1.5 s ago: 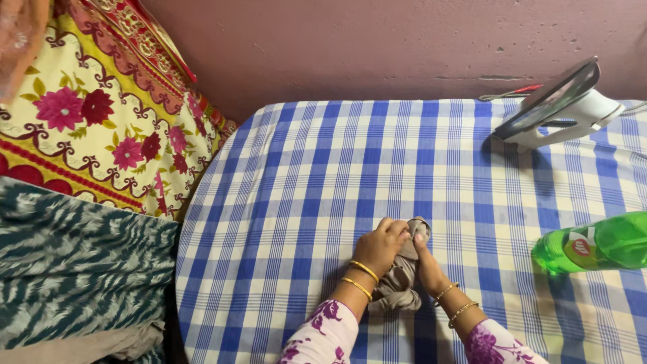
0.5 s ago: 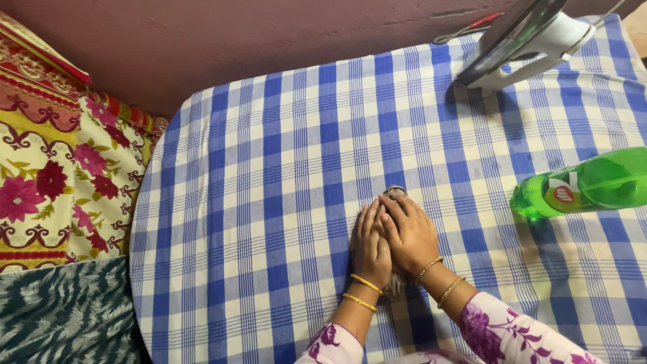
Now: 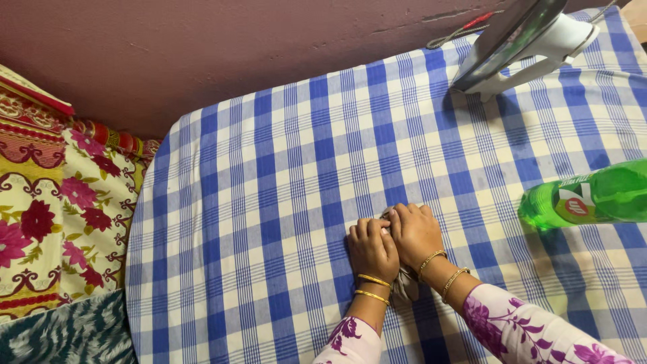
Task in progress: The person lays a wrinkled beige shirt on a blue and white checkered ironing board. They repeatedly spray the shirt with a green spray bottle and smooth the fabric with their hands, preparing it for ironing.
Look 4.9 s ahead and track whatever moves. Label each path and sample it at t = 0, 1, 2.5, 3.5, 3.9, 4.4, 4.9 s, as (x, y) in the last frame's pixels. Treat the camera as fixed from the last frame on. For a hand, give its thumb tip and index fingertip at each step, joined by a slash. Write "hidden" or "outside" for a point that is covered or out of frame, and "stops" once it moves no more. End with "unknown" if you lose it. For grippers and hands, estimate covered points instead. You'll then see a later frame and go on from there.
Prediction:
small bundled beige cloth: (398, 258) (386, 241) (160, 305) outside stops
wrinkled beige long-sleeved shirt: hidden hidden outside outside outside (243, 124) (365, 253)
left hand: (386, 229)/(385, 223) (412, 249)/(395, 215) outside unknown
right hand: (392, 212)/(394, 213) (393, 204)/(394, 211) (180, 344)/(155, 273) outside unknown

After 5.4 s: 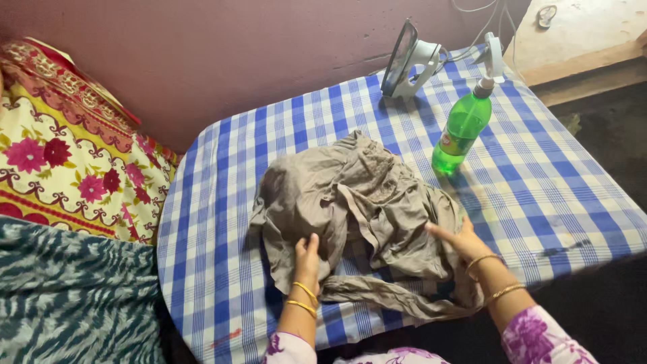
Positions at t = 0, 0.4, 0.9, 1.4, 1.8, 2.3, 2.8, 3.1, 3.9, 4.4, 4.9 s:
wrinkled beige long-sleeved shirt: (359, 217) (353, 220) (457, 237) (350, 167) (298, 137) (288, 68) (301, 124) (316, 158) (315, 162) (317, 158) (320, 186)
left hand: (313, 232)/(305, 230) (330, 213)/(328, 182) (415, 233)/(427, 206) (220, 145)/(220, 125) (200, 150)/(178, 126) (70, 86)/(59, 1) (170, 55)/(128, 48) (246, 185)/(226, 180) (280, 227)/(276, 231) (322, 249)/(306, 247) (252, 295)/(244, 293)
right hand: (430, 228)/(466, 214) (426, 253)/(411, 229) (520, 204)/(501, 179) (450, 133)/(441, 108) outside outside outside (361, 99)/(362, 97) (405, 179)/(412, 167) (417, 184)/(408, 184) (449, 235)/(456, 227)

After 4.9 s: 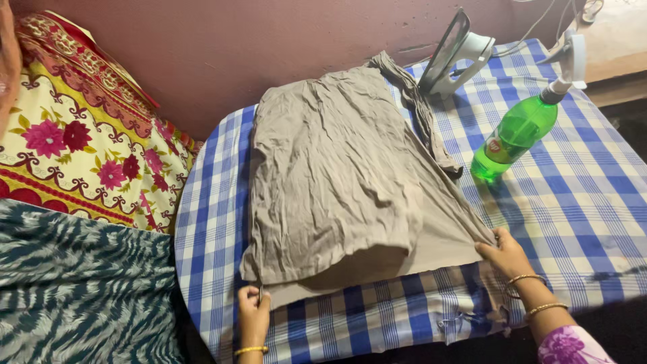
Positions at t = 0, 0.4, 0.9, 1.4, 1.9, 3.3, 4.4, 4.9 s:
wrinkled beige long-sleeved shirt: (339, 182) (340, 189) (343, 190) (354, 191) (354, 191) (327, 190) (361, 193) (361, 193)
green spray bottle: (520, 129) (520, 129) (520, 129) (520, 129) (520, 129) (520, 129) (559, 172) (621, 237)
left hand: (267, 293)/(258, 291) (266, 316)/(253, 309) (273, 282)/(259, 281) (297, 301)/(286, 296) (299, 301)/(288, 292) (342, 298)/(319, 255) (399, 277)/(383, 262) (373, 278)/(362, 267)
right hand: (478, 242)/(485, 234) (488, 249)/(493, 232) (413, 253)/(413, 252) (494, 225)/(497, 234) (471, 247)/(480, 232) (449, 253)/(468, 227) (570, 136)/(549, 113) (551, 279)/(526, 265)

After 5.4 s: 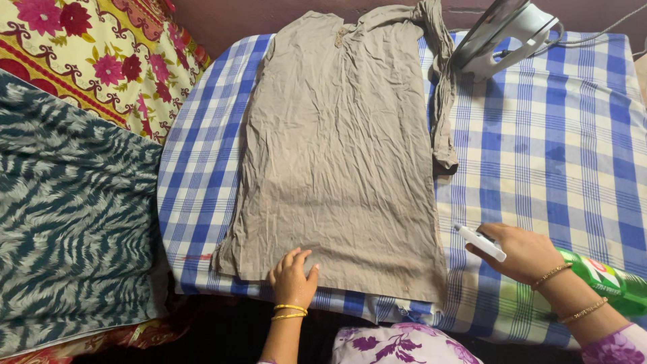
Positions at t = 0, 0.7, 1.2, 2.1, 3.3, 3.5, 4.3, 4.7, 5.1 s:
wrinkled beige long-sleeved shirt: (339, 157) (327, 154) (327, 157) (323, 143) (342, 149) (341, 151) (330, 168) (313, 161) (318, 165)
green spray bottle: (581, 278) (498, 291) (526, 285) (413, 278) (396, 264) (397, 268) (418, 275) (409, 284) (447, 275)
left hand: (317, 267)/(308, 251) (301, 270)/(293, 253) (307, 286)/(295, 252) (296, 270)/(297, 261) (312, 266)/(309, 247) (316, 260)/(309, 258) (225, 180)/(214, 182) (234, 205)/(226, 197) (302, 243)/(306, 230)
right hand: (469, 249)/(483, 244) (395, 295)/(389, 263) (402, 247)/(419, 243) (312, 282)/(307, 263) (317, 216)/(332, 214) (314, 218)/(331, 218) (346, 217)/(357, 215) (307, 264)/(322, 260) (379, 222)/(389, 219)

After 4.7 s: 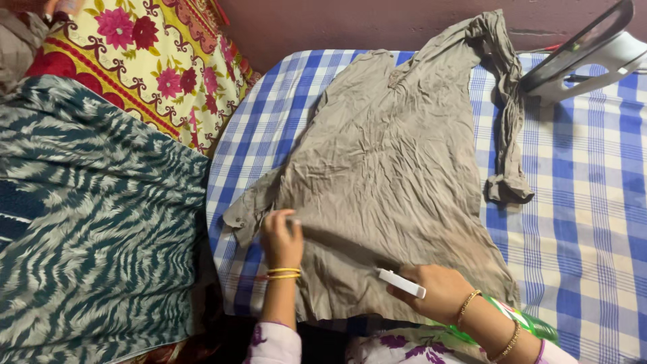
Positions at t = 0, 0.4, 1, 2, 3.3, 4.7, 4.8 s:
wrinkled beige long-sleeved shirt: (389, 182) (392, 186) (406, 190) (353, 185) (372, 199) (418, 223) (417, 224)
green spray bottle: (490, 318) (524, 309) (511, 332) (573, 306) (609, 323) (553, 302) (550, 300)
left hand: (297, 222)/(290, 213) (365, 265)/(367, 251) (361, 238)/(359, 207) (406, 262)/(399, 240) (452, 281)/(458, 271) (390, 264)/(373, 266) (372, 241)/(362, 243)
right hand: (392, 293)/(402, 288) (464, 251)/(470, 248) (439, 278)/(438, 271) (454, 273)/(463, 268) (496, 252)/(507, 243) (496, 234)/(504, 241) (492, 232)/(501, 239)

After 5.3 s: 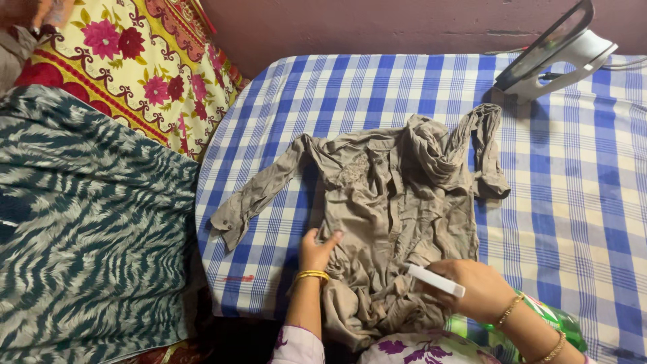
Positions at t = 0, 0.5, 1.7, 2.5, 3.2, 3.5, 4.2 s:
wrinkled beige long-sleeved shirt: (394, 222) (393, 228) (392, 246) outside (379, 168) (378, 162) (380, 187)
green spray bottle: (521, 318) (494, 317) (500, 317) (554, 309) (511, 317) (483, 294) (511, 312)
left hand: (338, 236)/(324, 234) (361, 249)/(352, 228) (353, 211)/(331, 194) outside (349, 283)/(338, 271) (393, 275)/(384, 247) (414, 301)/(394, 278)
right hand: (423, 291)/(427, 279) (407, 279)/(418, 270) (438, 266)/(445, 265) (495, 246)/(498, 248) (438, 264)/(450, 272) (419, 235)/(429, 247) (437, 254)/(446, 259)

